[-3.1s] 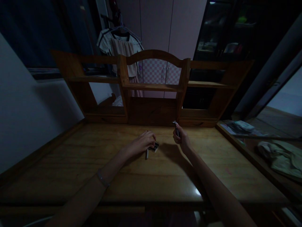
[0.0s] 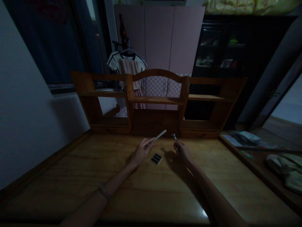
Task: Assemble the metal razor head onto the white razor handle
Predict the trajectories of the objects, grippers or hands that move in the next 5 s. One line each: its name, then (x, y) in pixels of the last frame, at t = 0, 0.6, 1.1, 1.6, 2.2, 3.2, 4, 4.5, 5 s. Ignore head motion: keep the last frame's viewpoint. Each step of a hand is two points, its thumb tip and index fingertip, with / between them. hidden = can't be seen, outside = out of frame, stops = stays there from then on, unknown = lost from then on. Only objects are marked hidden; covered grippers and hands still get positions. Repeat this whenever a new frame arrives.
metal razor with dark handle: (177, 143) (174, 141) (173, 143) (172, 142) (171, 142) (171, 142) (171, 141) stops
right hand: (176, 141)/(175, 147) (173, 144)/(174, 148) (172, 145)/(174, 149) (171, 145)/(172, 148) (171, 145)/(169, 147) (171, 144)/(169, 144) stops

